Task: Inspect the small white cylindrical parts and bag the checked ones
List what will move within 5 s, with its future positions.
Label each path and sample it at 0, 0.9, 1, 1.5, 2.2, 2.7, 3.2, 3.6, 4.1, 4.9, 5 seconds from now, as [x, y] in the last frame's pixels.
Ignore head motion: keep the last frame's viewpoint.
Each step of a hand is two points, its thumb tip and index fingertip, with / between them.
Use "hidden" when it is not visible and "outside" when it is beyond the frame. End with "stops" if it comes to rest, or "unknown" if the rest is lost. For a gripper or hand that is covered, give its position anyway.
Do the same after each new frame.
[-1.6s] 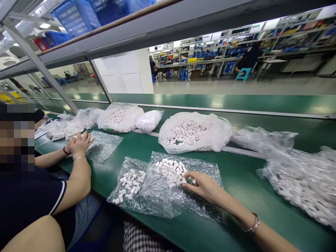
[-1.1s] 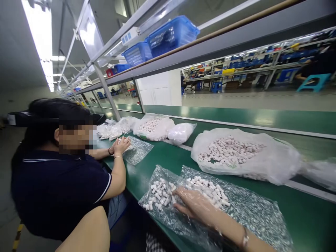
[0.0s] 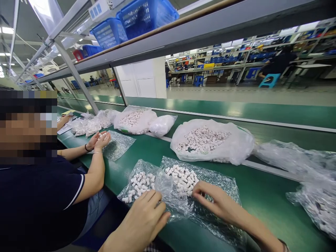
handful of white cylindrical parts: hidden hidden hidden [200, 191] [201, 190] [209, 186] hidden hidden hidden hidden hidden
left hand: [170, 215]/[171, 219] [170, 224]/[172, 229] [171, 224]/[172, 229] [165, 221]/[169, 228] [165, 220]/[167, 226] [162, 214]/[164, 220] [165, 216]/[162, 216] [155, 208]/[157, 219] [156, 207]/[159, 218] [157, 204]/[159, 215] [157, 204]/[159, 215]
right hand: [196, 195]/[195, 199] [197, 183]/[199, 181] [197, 183]/[200, 183] [193, 191]/[193, 192] [193, 187]/[194, 188] [194, 186]/[192, 186] [149, 196]/[142, 194] [190, 174]/[188, 178] [198, 176]/[191, 168] stops

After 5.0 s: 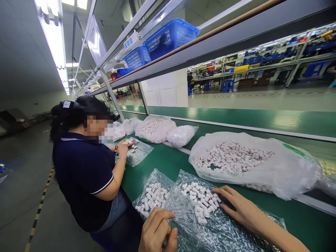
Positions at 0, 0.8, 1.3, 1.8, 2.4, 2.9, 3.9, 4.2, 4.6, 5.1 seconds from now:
clear plastic bag of white parts: [164, 202] [167, 207] [166, 207] [166, 206] [164, 202] [165, 206] [163, 204] [156, 200] [160, 204] [163, 208]
handful of white cylindrical parts: hidden hidden [221, 201] [236, 197] [225, 202] [229, 199] [225, 228] hidden hidden hidden
left hand: [168, 225]/[170, 238] [168, 226]/[172, 242] [165, 225]/[167, 240] [163, 226]/[166, 240] [165, 224]/[168, 239] [163, 227]/[167, 241] [165, 226]/[168, 237] [167, 229]/[169, 240] [158, 228]/[161, 242] [159, 227]/[163, 241]
right hand: [220, 202]/[211, 191] [220, 203]/[215, 196] [220, 206]/[214, 200] [231, 185]/[222, 190] [212, 196]/[216, 204] [222, 186]/[217, 189] [213, 227]/[209, 223] [171, 211]/[169, 217] [182, 205]/[180, 210] [213, 199]/[205, 191]

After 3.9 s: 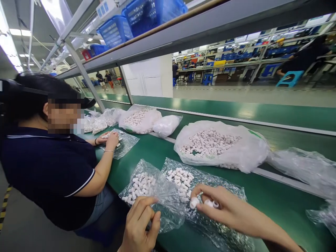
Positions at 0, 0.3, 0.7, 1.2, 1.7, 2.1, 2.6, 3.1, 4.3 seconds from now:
clear plastic bag of white parts: [151, 192] [144, 189] [148, 192] [151, 195] [152, 194] [151, 192] [149, 194] [153, 197] [153, 197]
handful of white cylindrical parts: hidden hidden hidden hidden hidden [194, 172] [206, 182] [203, 190] [202, 176]
left hand: [154, 211]/[157, 220] [156, 213]/[158, 223] [147, 214]/[150, 226] [148, 213]/[152, 225] [147, 211]/[150, 222] [144, 210]/[148, 221] [142, 212]/[146, 224] [118, 220]/[132, 212] [153, 222]/[159, 227]
right hand: [196, 204]/[193, 201] [159, 195]/[157, 201] [170, 190]/[168, 194] [195, 179]/[188, 174] [195, 172]/[194, 175] [196, 169]/[197, 176] [197, 169]/[200, 180] [195, 188]/[195, 192] [202, 173]/[200, 180]

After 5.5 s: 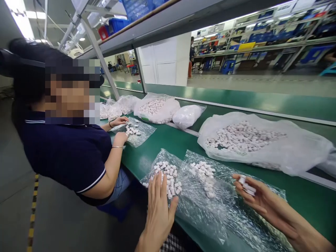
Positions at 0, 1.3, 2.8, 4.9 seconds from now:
clear plastic bag of white parts: [180, 193] [176, 185] [182, 190] [178, 185]
handful of white cylindrical parts: [247, 186] [261, 203] hidden hidden
left hand: [175, 198]/[168, 176] [180, 189]/[178, 183] [139, 182]/[141, 178] [201, 226]/[201, 205]
right hand: [242, 179]/[234, 176] [258, 193]/[246, 186] [232, 191]/[226, 181] [191, 186]/[175, 180]

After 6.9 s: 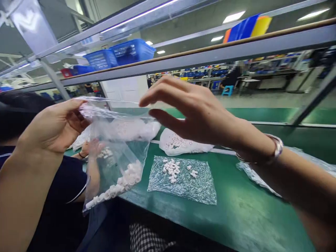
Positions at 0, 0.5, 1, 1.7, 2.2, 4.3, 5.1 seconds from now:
clear plastic bag of white parts: [117, 157] [125, 149] [136, 160] [149, 172] [154, 184] [152, 185] [156, 188]
handful of white cylindrical parts: hidden [195, 173] [214, 169] [204, 164] [198, 160] hidden hidden
left hand: [83, 102]/[90, 101] [113, 112]/[108, 112] unknown
right hand: [156, 111]/[147, 110] [197, 174]/[197, 175] [209, 162]/[204, 167] [196, 160]/[195, 163] [194, 152]/[190, 159] [168, 186]/[165, 185] [182, 156]/[181, 162]

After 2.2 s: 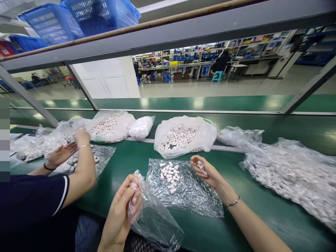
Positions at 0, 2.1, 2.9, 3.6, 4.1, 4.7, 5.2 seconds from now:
clear plastic bag of white parts: [151, 213] [148, 203] [153, 206] [154, 207] [154, 207] [153, 206] [161, 210]
handful of white cylindrical parts: hidden hidden [186, 167] [186, 173] [190, 173] [176, 182] [177, 181]
left hand: [139, 182]/[136, 188] [177, 208]/[180, 198] [166, 214]/[170, 221] [167, 216]/[170, 223] [167, 217]/[170, 223] [165, 224]/[169, 219] [134, 200]/[135, 190]
right hand: [196, 157]/[190, 163] [171, 223]/[166, 216] [182, 162]/[181, 167] [178, 170]/[178, 174] [185, 162]/[181, 169] [170, 183]/[168, 178] [178, 175]/[176, 173]

